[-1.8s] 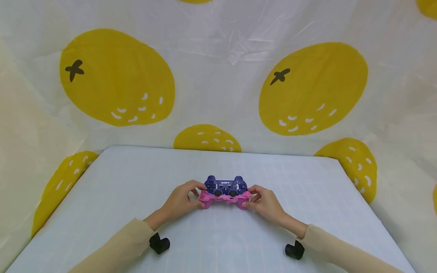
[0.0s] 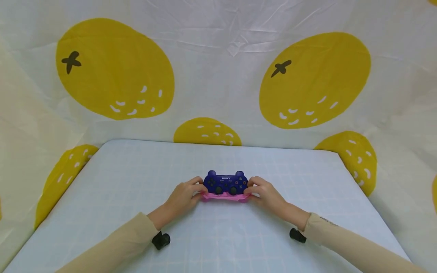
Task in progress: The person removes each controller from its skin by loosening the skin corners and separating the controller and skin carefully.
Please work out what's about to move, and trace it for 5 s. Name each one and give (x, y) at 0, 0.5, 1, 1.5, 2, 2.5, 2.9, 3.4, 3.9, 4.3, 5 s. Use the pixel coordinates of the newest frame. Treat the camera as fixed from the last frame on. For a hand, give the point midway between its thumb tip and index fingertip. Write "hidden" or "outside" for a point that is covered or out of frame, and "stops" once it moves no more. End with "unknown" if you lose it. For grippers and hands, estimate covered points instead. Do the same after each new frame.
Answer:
dark blue game controller: (225, 184) (226, 183) (226, 184) (227, 189) stops

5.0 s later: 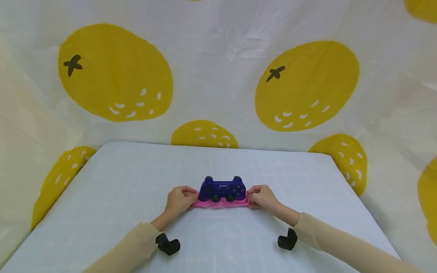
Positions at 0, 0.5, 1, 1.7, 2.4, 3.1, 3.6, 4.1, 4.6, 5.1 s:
dark blue game controller: (223, 190) (223, 185) (224, 185) (223, 189) (223, 188) (223, 185) (223, 181) (223, 180) (223, 183) (224, 186)
left hand: (196, 198) (196, 197) (198, 196) (198, 198) (197, 200) (197, 195) (199, 191) (199, 189) (202, 203) (203, 204)
right hand: (246, 199) (246, 196) (245, 198) (246, 200) (248, 200) (247, 199) (244, 201) (244, 201) (244, 206) (242, 208)

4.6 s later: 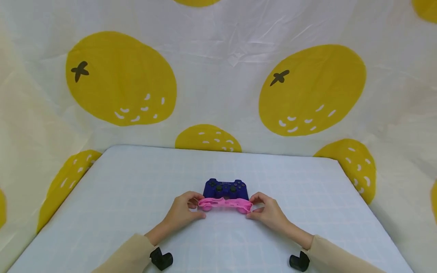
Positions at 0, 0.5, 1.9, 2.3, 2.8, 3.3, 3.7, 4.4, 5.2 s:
dark blue game controller: (225, 189) (226, 191) (225, 191) (225, 189) (216, 185) stops
pink silicone controller skin: (225, 203) (226, 206) (226, 205) (225, 205) (219, 204) (216, 203) (217, 202) (219, 199) (224, 195)
left hand: (204, 208) (205, 208) (204, 210) (205, 207) (199, 204) (199, 204) (200, 211) (207, 201) (211, 200)
right hand: (247, 212) (245, 214) (248, 213) (243, 215) (234, 217) (230, 216) (231, 211) (234, 205) (236, 199)

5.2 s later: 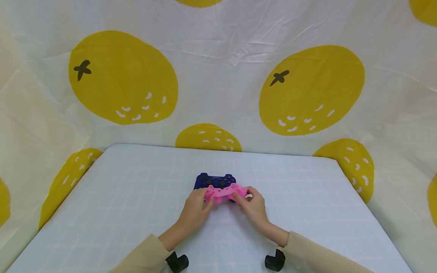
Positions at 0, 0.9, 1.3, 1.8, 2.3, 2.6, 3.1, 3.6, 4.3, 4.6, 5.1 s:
pink silicone controller skin: (225, 193) (222, 197) (222, 203) (221, 220) (227, 212) (229, 200) (226, 198) (223, 203) (225, 214) (224, 208) (221, 202)
left hand: (211, 198) (206, 198) (204, 207) (202, 219) (209, 219) (216, 211) (209, 200) (208, 206) (207, 216) (209, 215) (212, 201)
right hand: (236, 197) (238, 195) (236, 201) (237, 219) (239, 203) (243, 193) (241, 194) (236, 200) (243, 215) (238, 209) (238, 201)

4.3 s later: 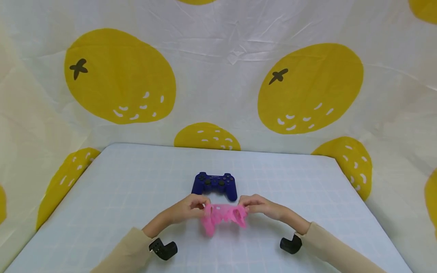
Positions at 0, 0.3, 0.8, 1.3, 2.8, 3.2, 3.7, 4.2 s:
pink silicone controller skin: (224, 214) (223, 207) (221, 202) (220, 210) (234, 200) (252, 191) (267, 188) (268, 191)
left hand: (206, 216) (208, 215) (211, 200) (203, 199) (214, 196) (232, 187) (249, 184) (252, 187)
right hand: (242, 214) (237, 208) (238, 200) (239, 213) (256, 197) (272, 188) (286, 184) (286, 188)

